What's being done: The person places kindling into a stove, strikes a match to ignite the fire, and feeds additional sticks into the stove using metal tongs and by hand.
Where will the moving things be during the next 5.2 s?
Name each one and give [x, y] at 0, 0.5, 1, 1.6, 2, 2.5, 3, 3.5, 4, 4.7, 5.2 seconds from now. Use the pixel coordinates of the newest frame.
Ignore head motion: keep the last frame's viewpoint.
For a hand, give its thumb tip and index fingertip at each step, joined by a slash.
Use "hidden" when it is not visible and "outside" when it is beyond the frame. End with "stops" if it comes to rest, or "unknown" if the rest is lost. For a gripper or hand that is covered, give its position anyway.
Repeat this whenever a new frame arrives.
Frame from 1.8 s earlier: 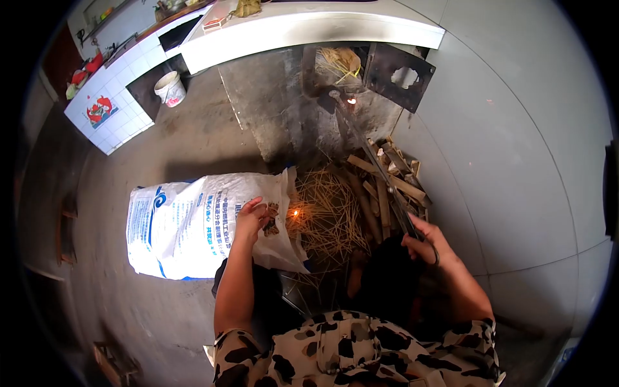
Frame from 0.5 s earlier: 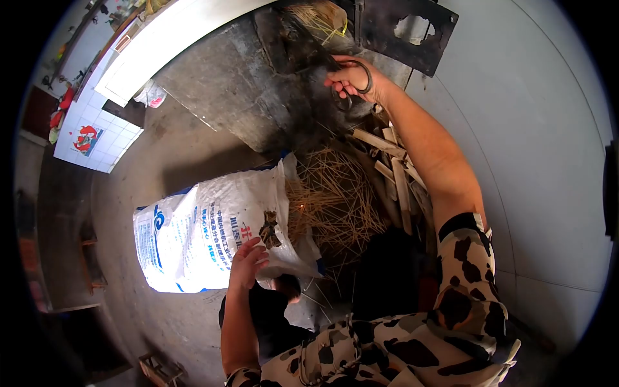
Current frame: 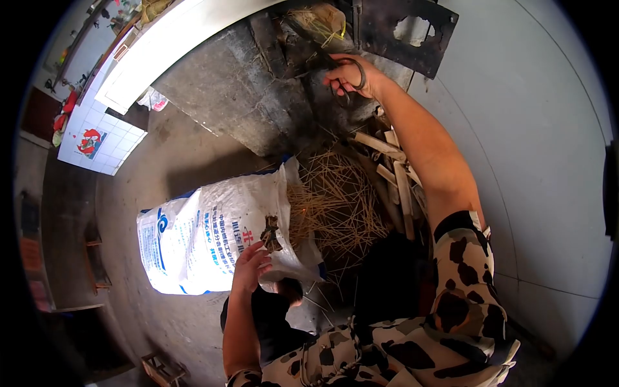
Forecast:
long metal fire tongs: [324, 58] [318, 59] [314, 58] [311, 57] [312, 56] [312, 55] [323, 76] [387, 247] [337, 286] [327, 245] [348, 273]
left hand: [262, 253]/[262, 244] [261, 254]/[261, 245] [261, 254]/[261, 246] [260, 255]/[260, 246] [259, 256]/[259, 247] [259, 255]/[259, 246] [263, 251]/[263, 241] [272, 245]/[273, 234] [270, 251]/[270, 239] [268, 250]/[268, 238] [275, 249]/[276, 237]
right hand: [327, 73]/[330, 57] [316, 72]/[318, 55] [311, 74]/[313, 55] [310, 74]/[312, 53] [310, 73]/[313, 52] [310, 75]/[314, 54] [346, 96]/[330, 78] [409, 292]/[394, 249] [352, 300]/[348, 286] [341, 249]/[341, 253] [367, 298]/[362, 295]

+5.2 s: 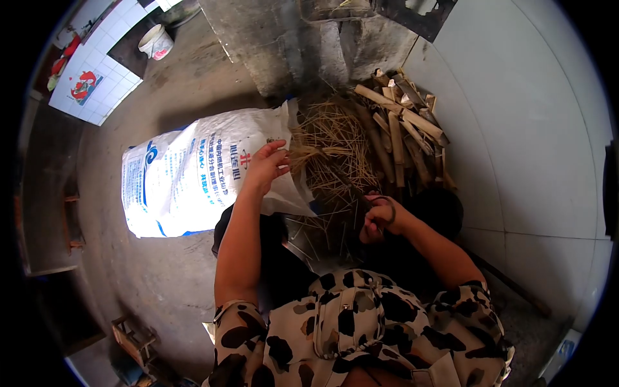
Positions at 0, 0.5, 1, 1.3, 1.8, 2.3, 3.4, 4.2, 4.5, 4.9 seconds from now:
long metal fire tongs: [352, 187] [356, 155] [344, 165] [316, 150] [341, 172] [360, 217] [377, 154] [361, 176] [367, 164] [357, 174]
right hand: [370, 214]/[365, 213] [368, 162]/[367, 164] [353, 186]/[345, 178] [328, 170]/[317, 159] [358, 184]/[352, 183] [388, 235]/[373, 235] [401, 159]/[390, 161] [386, 186]/[366, 178] [388, 174]/[375, 174] [375, 192]/[363, 185]

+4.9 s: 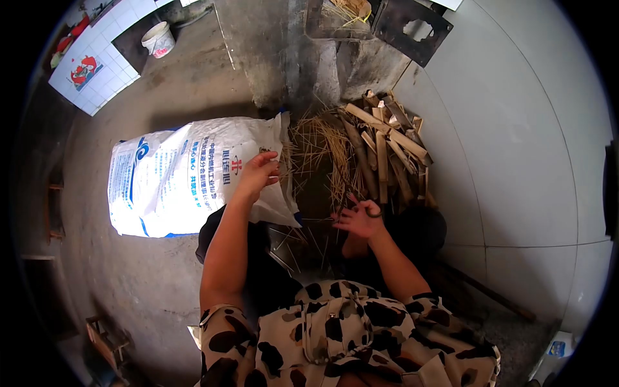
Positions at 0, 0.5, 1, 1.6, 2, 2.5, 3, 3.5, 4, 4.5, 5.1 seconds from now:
long metal fire tongs: [345, 186] [352, 184] [359, 198] [367, 197] [373, 208] [386, 198] [342, 195] [328, 197] [322, 185] [335, 185] [353, 197]
bunch of thin straw sticks: [339, 153] [336, 147] [321, 140] [330, 132] [335, 135] [347, 122] [318, 145] [316, 146] [316, 146] [316, 146] [334, 145]
right hand: [361, 204]/[350, 196] [365, 192]/[361, 195] [370, 208]/[361, 208] [373, 227]/[365, 212] [383, 246]/[375, 215] [404, 241]/[391, 218] [356, 204]/[349, 205] [344, 218]/[330, 208] [341, 205]/[325, 192] [354, 199]/[343, 196] [359, 208]/[359, 208]

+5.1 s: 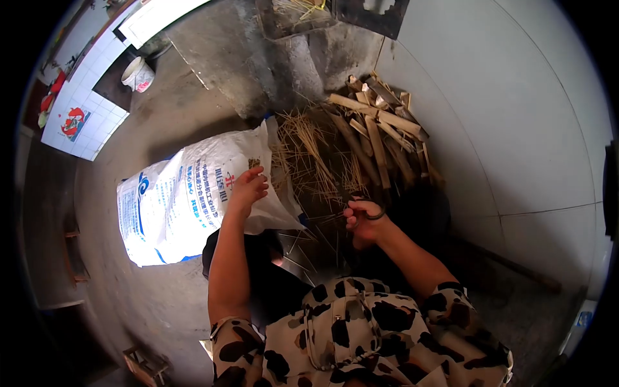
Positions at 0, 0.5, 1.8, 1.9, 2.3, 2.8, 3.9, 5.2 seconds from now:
long metal fire tongs: [343, 192] [383, 167] [289, 12] [285, 8] [282, 3] [299, 3] [358, 55] [418, 165]
bunch of thin straw sticks: [311, 143] [324, 87] [316, 3] [312, 0] outside hidden [303, 3] [303, 3]
left hand: [264, 177]/[263, 170] [270, 179]/[268, 171] [266, 181]/[266, 173] [266, 182]/[266, 174] [264, 182]/[264, 176] [264, 183]/[264, 176] [275, 175]/[275, 168] [281, 176]/[279, 166]
right hand: [351, 202]/[352, 202] [417, 216]/[397, 190] [275, 30]/[274, 36] [270, 25]/[268, 30] [276, 15]/[274, 19] outside/[293, 8] [400, 117]/[375, 84] [428, 196]/[424, 177]

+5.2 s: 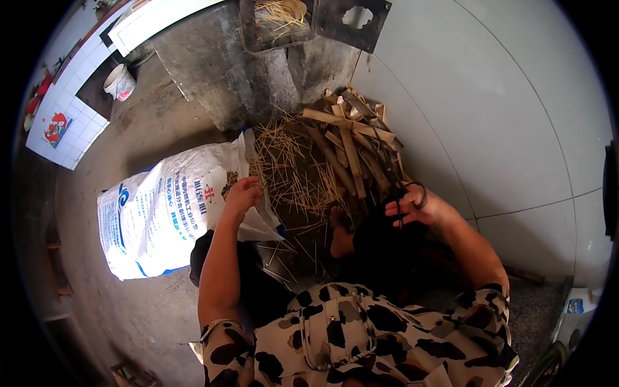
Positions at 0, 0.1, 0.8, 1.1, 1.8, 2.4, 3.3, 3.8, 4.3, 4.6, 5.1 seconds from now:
long metal fire tongs: [392, 174] [392, 174] [397, 211] [414, 213] [345, 82] [322, 31] [317, 52] [321, 54] [308, 54] [307, 59] [313, 62]
long pale bamboo strip: [354, 126] [354, 126] [331, 121] [335, 86] [295, 28] hidden hidden hidden hidden hidden hidden
left hand: [260, 188]/[257, 179] [259, 188]/[258, 179] [261, 195]/[258, 184] [262, 196]/[261, 186] [255, 195]/[255, 189] [248, 198]/[249, 192] [255, 193]/[256, 187] stops
right hand: [402, 204]/[398, 185] [403, 201]/[398, 184] [428, 266]/[413, 234] [445, 277]/[431, 241] [390, 130]/[363, 110] [359, 60]/[339, 52] [355, 93]/[328, 69] [338, 92]/[332, 69] [311, 94]/[312, 70] [310, 99]/[309, 75] [321, 107]/[320, 78]

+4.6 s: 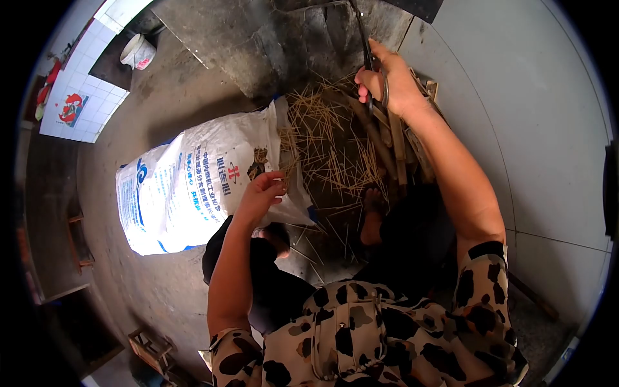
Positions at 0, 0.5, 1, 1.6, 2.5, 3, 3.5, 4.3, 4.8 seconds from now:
long metal fire tongs: [360, 21] [364, 26] [389, 75] [431, 199] [435, 210] [439, 214] [436, 228] [437, 243] [419, 101]
weathered gray wood slat: hidden hidden hidden [428, 162] [428, 162] [430, 170] [417, 160] [386, 70] outside
left hand: [281, 187]/[283, 175] [282, 184]/[283, 175] [281, 185]/[282, 175] [293, 176]/[293, 167] [296, 180]/[295, 170] [293, 183]/[293, 172] [295, 186]/[294, 174] [292, 189]/[290, 180] [288, 196]/[287, 186]
right hand: [363, 77]/[362, 42] [374, 84]/[373, 47] [394, 174]/[401, 119] [449, 255]/[439, 222] [459, 246]/[446, 226] [464, 250]/[452, 234] [440, 288]/[437, 256] [445, 309]/[454, 270] [448, 182]/[444, 137]

